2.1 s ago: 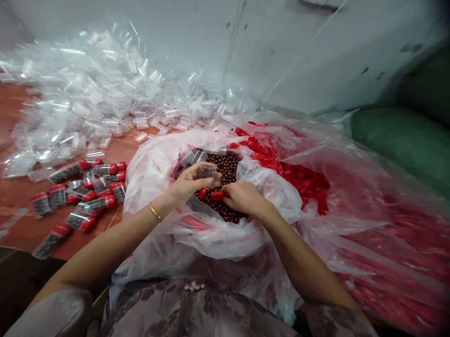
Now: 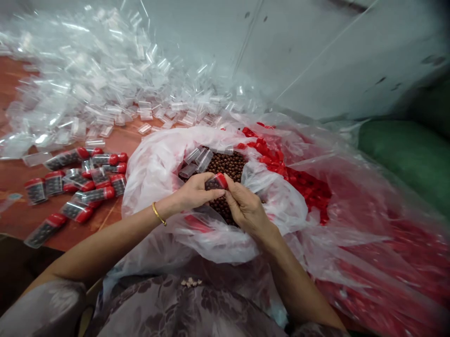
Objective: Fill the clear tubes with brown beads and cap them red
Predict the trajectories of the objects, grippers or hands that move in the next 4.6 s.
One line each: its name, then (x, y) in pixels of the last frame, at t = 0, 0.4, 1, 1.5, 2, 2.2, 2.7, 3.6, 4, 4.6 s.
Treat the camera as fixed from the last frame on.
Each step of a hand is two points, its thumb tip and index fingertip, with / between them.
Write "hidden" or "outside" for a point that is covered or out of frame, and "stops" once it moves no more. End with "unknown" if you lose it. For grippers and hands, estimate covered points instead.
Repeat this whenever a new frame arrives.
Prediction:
clear plastic tube: hidden hidden (216, 181) (216, 181) (220, 188) (222, 192) (229, 182) (239, 171) (222, 167) (216, 173)
red cap: hidden hidden hidden (250, 142) (260, 168) (260, 168) (260, 169) (241, 178) (232, 182) (248, 164)
left hand: (232, 194)/(219, 190) (229, 207)/(218, 204) (223, 201)/(217, 201) (121, 157)/(116, 148) (220, 185)/(225, 186) (221, 201)/(214, 195) (231, 191)/(224, 192) (246, 183)/(241, 174) (236, 178)/(227, 169) (230, 185)/(223, 177)
right hand: (228, 195)/(220, 173) (253, 162)/(225, 172) (239, 145)/(216, 147) (248, 149)/(245, 146) (254, 171)/(254, 168) stops

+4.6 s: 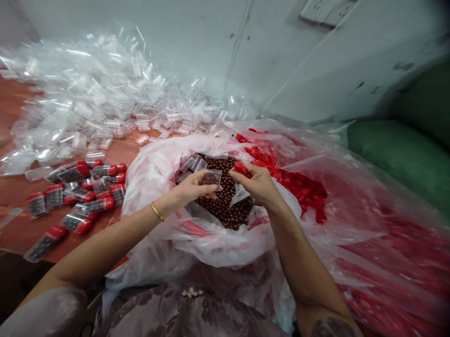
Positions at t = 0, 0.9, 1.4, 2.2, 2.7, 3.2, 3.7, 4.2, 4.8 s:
clear plastic tube: (211, 178) (213, 184) (215, 195) (218, 205) (207, 197) hidden hidden hidden hidden
red cap: (240, 168) (221, 173) (224, 191) (228, 203) (217, 194) hidden hidden hidden hidden
clear plastic tube: hidden hidden hidden hidden (200, 171) (200, 171) (209, 173) (219, 176) (204, 187)
red cap: (212, 191) (212, 191) (212, 191) (212, 191) (212, 191) (212, 191) (224, 183) (237, 176) (263, 161)
left hand: (224, 188)/(218, 181) (223, 195)/(221, 189) (225, 204)/(215, 204) (232, 216)/(219, 213) (215, 205)/(207, 201) (105, 183)/(107, 170) (198, 172)/(200, 173) (212, 176)/(210, 173) (212, 191)/(200, 193)
right hand: (228, 173)/(233, 179) (226, 176)/(214, 171) (226, 197)/(217, 184) (233, 162)/(204, 158) (235, 161)/(222, 160) (266, 174)/(264, 170) (202, 189)/(209, 184) (232, 181)/(228, 177) (236, 162)/(238, 164)

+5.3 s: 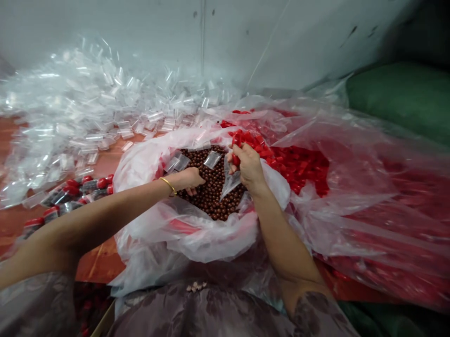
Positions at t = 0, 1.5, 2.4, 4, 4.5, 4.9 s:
clear plastic tube: hidden (190, 180) (193, 189) hidden hidden hidden
red cap: (236, 158) (202, 171) (202, 184) hidden hidden hidden
red cap: hidden hidden hidden (251, 139) (242, 157) (251, 150)
left hand: (208, 183)/(204, 179) (203, 185)/(198, 182) (207, 196)/(202, 194) (136, 177)/(134, 171) (199, 173)/(201, 174) (204, 179)/(205, 179)
right hand: (231, 143)/(230, 148) (212, 178)/(202, 164) (212, 191)/(200, 181) (243, 143)/(245, 139) (234, 157)/(231, 157) (244, 153)/(242, 154)

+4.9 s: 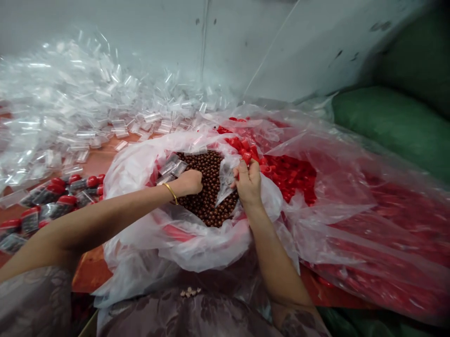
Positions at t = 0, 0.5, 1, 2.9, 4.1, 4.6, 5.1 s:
clear plastic tube: (203, 173) (199, 175) (196, 187) hidden hidden hidden hidden
red cap: (246, 158) (234, 161) (208, 174) hidden hidden hidden hidden
clear plastic tube: hidden hidden hidden hidden (192, 200) (200, 196) (201, 183)
left hand: (199, 183)/(200, 183) (210, 187)/(209, 179) (204, 197)/(203, 189) (82, 192)/(78, 191) (186, 194)/(204, 192) (195, 198)/(194, 201) (202, 187)/(200, 188)
right hand: (240, 161)/(237, 161) (232, 164)/(227, 171) (211, 179)/(203, 169) (242, 152)/(243, 154) (245, 162)/(242, 161) (254, 158)/(249, 154) (252, 146)/(251, 145)

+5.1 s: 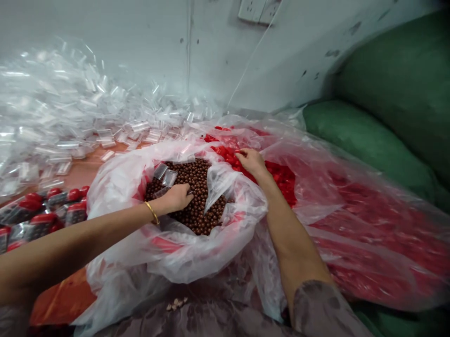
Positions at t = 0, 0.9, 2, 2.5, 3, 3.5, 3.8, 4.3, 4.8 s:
clear plastic tube: (190, 191) (181, 195) (182, 207) (188, 215) (184, 215) hidden hidden hidden hidden
red cap: (239, 153) (191, 183) (190, 200) (195, 212) (194, 211) (54, 219) hidden hidden hidden
clear plastic tube: (169, 178) (169, 178) (169, 178) (169, 178) (169, 178) (169, 178) (169, 178) (177, 180) (186, 182)
red cap: hidden hidden hidden hidden hidden hidden (228, 149) (220, 172) (222, 174)
left hand: (191, 195)/(189, 196) (190, 203)/(186, 200) (192, 213)/(184, 214) (197, 224)/(190, 226) (193, 220)/(185, 219) (66, 214)/(56, 218) (136, 191)/(134, 188) (168, 177)/(170, 178) (186, 191)/(187, 193)
right hand: (237, 153)/(236, 153) (192, 187)/(183, 178) (194, 205)/(185, 198) (198, 172)/(173, 171) (203, 175)/(180, 177) (219, 155)/(219, 154) (220, 153)/(220, 157) (212, 175)/(213, 177) (214, 177)/(214, 179)

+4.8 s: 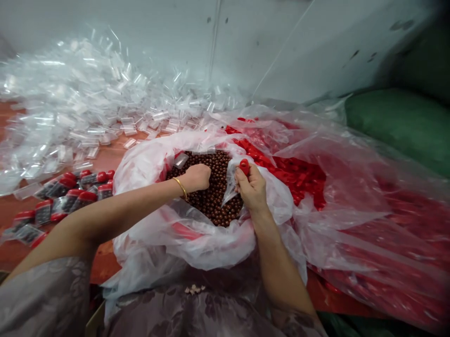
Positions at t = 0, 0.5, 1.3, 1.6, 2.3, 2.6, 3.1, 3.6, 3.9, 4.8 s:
clear plastic tube: (205, 173) (216, 175) (201, 186) (202, 192) (199, 188) (196, 190) (198, 199) (201, 206) (203, 213) (193, 208)
red cap: (245, 167) (238, 167) (228, 179) (224, 185) (209, 180) (205, 185) (209, 197) (210, 203) (211, 211) (71, 196)
left hand: (204, 182)/(204, 183) (217, 183)/(218, 175) (211, 192)/(206, 190) (211, 199)/(207, 195) (210, 193)/(205, 192) (209, 193)/(203, 195) (216, 208)/(207, 204) (212, 216)/(201, 214) (209, 220)/(205, 218) (101, 201)/(95, 201)
right hand: (237, 169)/(235, 171) (240, 166)/(231, 171) (212, 186)/(214, 179) (210, 194)/(216, 191) (217, 189)/(207, 172) (213, 196)/(203, 177) (217, 209)/(203, 194) (211, 160)/(195, 167) (195, 175)/(182, 166) (259, 154)/(258, 154)

